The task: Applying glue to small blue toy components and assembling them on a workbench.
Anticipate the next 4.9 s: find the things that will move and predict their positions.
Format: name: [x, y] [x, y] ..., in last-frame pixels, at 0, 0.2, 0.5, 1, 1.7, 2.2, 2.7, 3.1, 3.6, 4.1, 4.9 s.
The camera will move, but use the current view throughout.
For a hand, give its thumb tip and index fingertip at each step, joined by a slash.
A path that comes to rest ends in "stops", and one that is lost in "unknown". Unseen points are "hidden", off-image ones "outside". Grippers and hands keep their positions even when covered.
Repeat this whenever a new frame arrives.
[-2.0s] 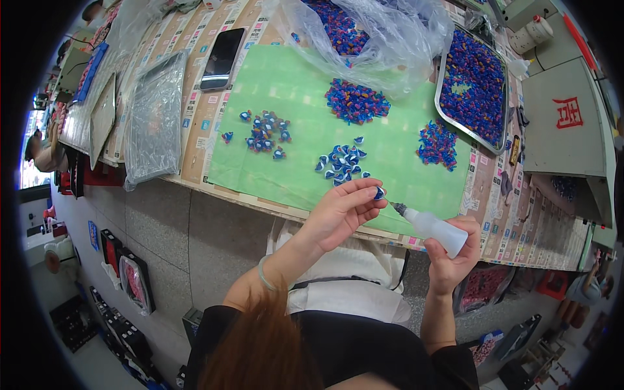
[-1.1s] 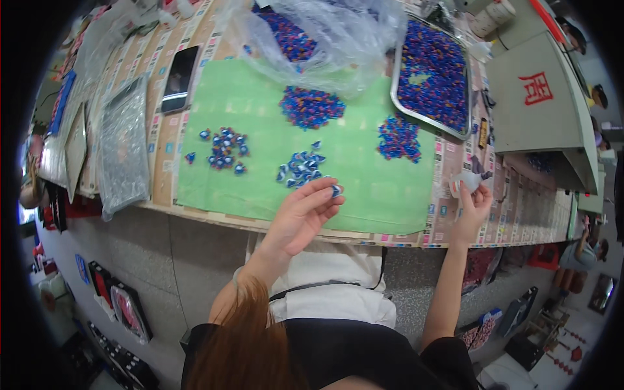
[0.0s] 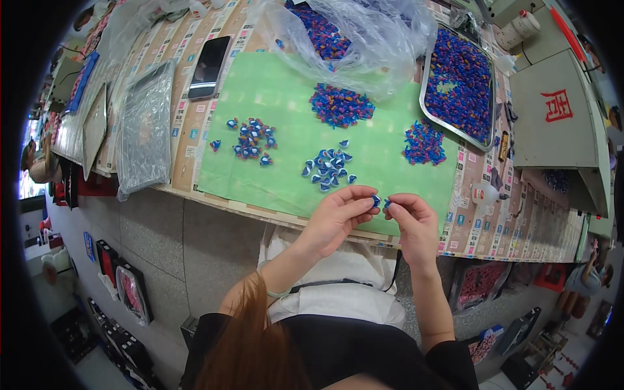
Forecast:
white plastic glue bottle: [485, 194] [485, 194] [485, 194] [485, 194] [485, 194] [485, 194] [485, 194] [485, 194] [485, 194] [468, 204] [420, 221]
blue and white toy cone: [375, 201] [375, 202] [376, 200] [375, 199] [373, 204] [378, 207] [379, 209] [382, 208] [364, 199] stops
small blue and red toy part: [387, 203] [381, 204] [380, 203] [378, 202] [377, 203] [382, 207] [383, 208] [387, 212] [369, 199] [371, 198] [368, 203]
left hand: [366, 201]/[372, 192] [367, 203]/[372, 192] [369, 203]/[372, 192] [371, 207]/[375, 193] [370, 212]/[377, 194] [372, 217]/[379, 195] [374, 220]/[382, 199] [373, 213]/[383, 201] [360, 200]/[365, 193] [355, 192]/[363, 187] [354, 195]/[360, 191]
right hand: [394, 206]/[392, 198] [387, 206]/[386, 200] [387, 206]/[386, 201] [385, 204]/[384, 199] [387, 204]/[384, 204] [388, 212]/[389, 206] [391, 215]/[390, 207] [394, 218]/[392, 209] [433, 212]/[454, 205] [471, 206]/[474, 194] [416, 228]/[435, 217]

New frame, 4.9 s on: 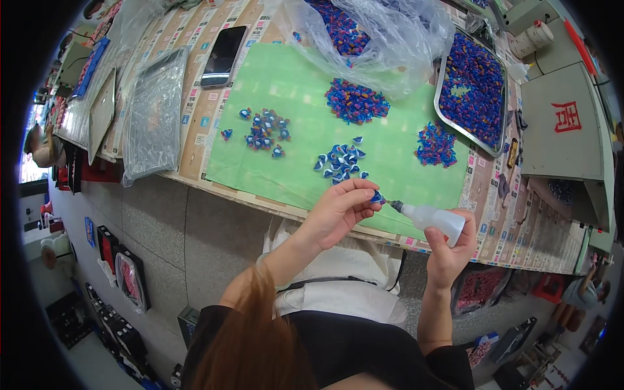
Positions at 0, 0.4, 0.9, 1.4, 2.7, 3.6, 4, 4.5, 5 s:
white plastic glue bottle: [434, 220] [437, 220] [490, 198] stops
blue and white toy cone: [375, 197] [377, 196] [347, 174] [339, 177] [386, 197] [391, 198] [391, 201] [365, 186] [282, 104]
bunch of assembled blue toys: [263, 130] [263, 130] [263, 130] [263, 130] [263, 130] [263, 130] [263, 130] [263, 130] [236, 126]
left hand: [368, 192]/[374, 187] [369, 191]/[375, 187] [339, 171]/[345, 166] [330, 174]/[336, 169] [373, 199]/[379, 194] [377, 206]/[383, 197] [378, 211]/[387, 190] [353, 177]/[363, 174] [273, 120]/[272, 114]
right hand: [429, 228]/[447, 218] [436, 228]/[452, 219] [492, 202]/[507, 204] [377, 120]/[379, 111] [394, 203]/[394, 202] [396, 208]/[405, 202] [405, 204]/[401, 197] [401, 206]/[400, 200] [432, 216]/[433, 209]

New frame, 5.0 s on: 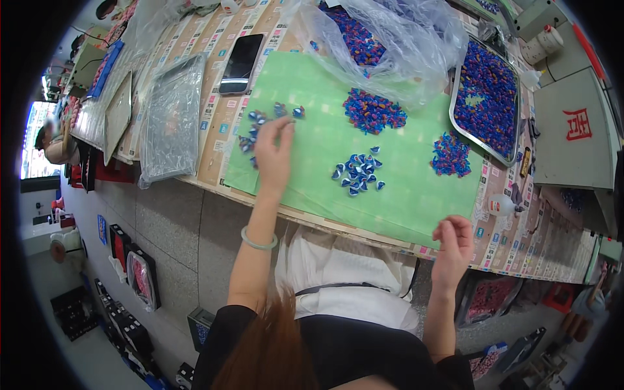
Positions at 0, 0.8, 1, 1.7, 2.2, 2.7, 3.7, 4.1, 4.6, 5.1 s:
white plastic glue bottle: [501, 205] [506, 212] [466, 219] [444, 237] [464, 233] [504, 208] stops
blue and white toy cone: hidden hidden [391, 176] [393, 203] [394, 202] [379, 192] [399, 208] stops
left hand: [292, 129]/[291, 122] [385, 155]/[385, 147] [385, 175]/[391, 167] [384, 199]/[393, 194] [386, 200]/[394, 195] [369, 190]/[378, 184] [390, 203]/[398, 198] [389, 203]/[395, 199] [398, 215]/[401, 200] [395, 217]/[401, 202]
right hand: [446, 226]/[448, 219] [501, 208]/[511, 201] [463, 230]/[471, 211] [429, 247]/[455, 235] [466, 239]/[479, 230] [505, 215]/[517, 218] [413, 212]/[410, 208] [406, 213]/[407, 209] [414, 209]/[411, 209] [411, 210]/[409, 211]

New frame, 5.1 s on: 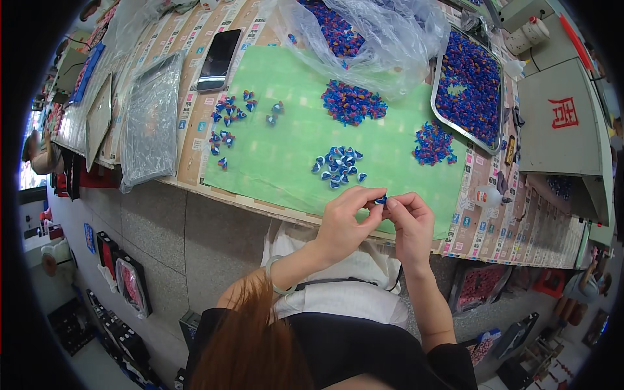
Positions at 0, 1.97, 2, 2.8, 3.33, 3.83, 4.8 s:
white plastic glue bottle: [487, 197] [487, 197] [487, 197] [484, 202] [432, 222] [429, 218] [484, 194]
blue and white toy cone: [379, 200] [391, 210] [392, 211] [373, 190] [369, 194] [371, 195] [339, 169]
small blue and red toy part: [384, 199] [396, 215] [396, 216] [381, 191] [375, 197] [377, 199] hidden
left hand: [377, 209]/[382, 193] [384, 209]/[386, 206] [384, 209]/[386, 207] [363, 187]/[372, 181] [361, 187]/[366, 183] [363, 190]/[368, 185] [329, 167]/[335, 161]
right hand: [393, 201]/[392, 202] [397, 223]/[401, 215] [397, 223]/[400, 216] [484, 204]/[487, 194] [424, 232]/[449, 217] [427, 227]/[443, 216] [469, 184]/[478, 181]

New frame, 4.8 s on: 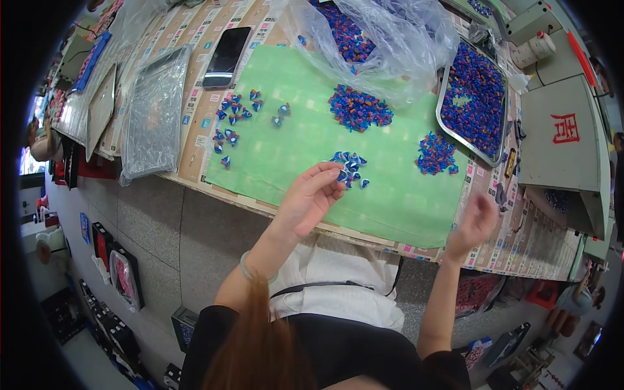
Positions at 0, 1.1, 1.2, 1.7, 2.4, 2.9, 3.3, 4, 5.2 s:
white plastic glue bottle: [485, 207] [485, 207] [485, 207] [485, 207] [485, 207] [485, 207] [485, 207] [485, 207] [428, 235]
blue and white toy cone: [341, 175] [376, 197] [377, 197] [380, 204] [387, 208] [390, 210] [388, 213] [265, 141] [265, 141]
small blue and red toy part: hidden [381, 200] [380, 200] [381, 199] [389, 203] [395, 205] [392, 216] hidden hidden
left hand: [332, 172]/[338, 166] [367, 198]/[372, 187] [368, 198]/[371, 188] [367, 208]/[372, 202] [375, 216]/[381, 204] [376, 215]/[387, 201] [377, 217]/[385, 200] [299, 160]/[296, 148] [363, 195]/[372, 187]
right hand: [468, 194]/[478, 192] [387, 204]/[385, 200] [386, 204]/[385, 201] [387, 210]/[388, 206] [395, 213]/[394, 212] [395, 220]/[402, 212] [399, 221]/[398, 211] [487, 216]/[501, 217] [413, 247]/[438, 233]

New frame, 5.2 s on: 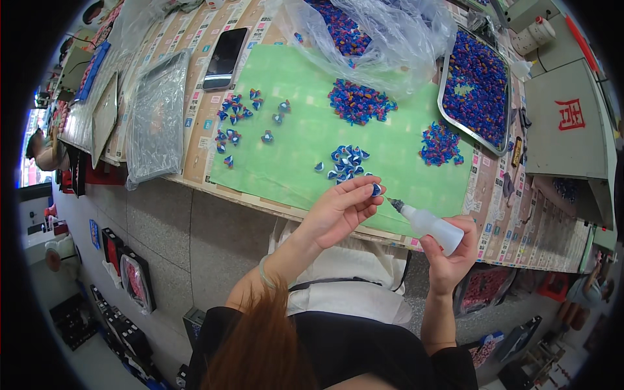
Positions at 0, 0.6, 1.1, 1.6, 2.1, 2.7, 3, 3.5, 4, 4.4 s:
white plastic glue bottle: [432, 226] [458, 221] [499, 199] [495, 199] [495, 199] [495, 199] [495, 199] [495, 199] [495, 199] [479, 205]
blue and white toy cone: [376, 189] [377, 190] [366, 184] [371, 189] [386, 201] [386, 201] [385, 202] [393, 207] [376, 191] [373, 187]
small blue and red toy part: hidden hidden hidden [453, 166] [391, 204] [391, 200] [390, 201] [399, 211] [382, 192] [380, 189]
left hand: [366, 188]/[376, 180] [367, 188]/[378, 180] [357, 183]/[365, 174] [363, 188]/[371, 179] [375, 199]/[383, 188] [384, 209]/[391, 191] [385, 211]/[393, 193] [387, 212]/[393, 197] [370, 190]/[374, 185] [365, 183]/[372, 179]
right hand: [419, 239]/[444, 224] [458, 230]/[471, 217] [493, 203]/[506, 205] [454, 171]/[455, 169] [398, 206]/[395, 198] [400, 203]/[396, 201] [401, 203]/[396, 204] [405, 216]/[405, 208] [487, 208]/[511, 209] [482, 207]/[487, 197]

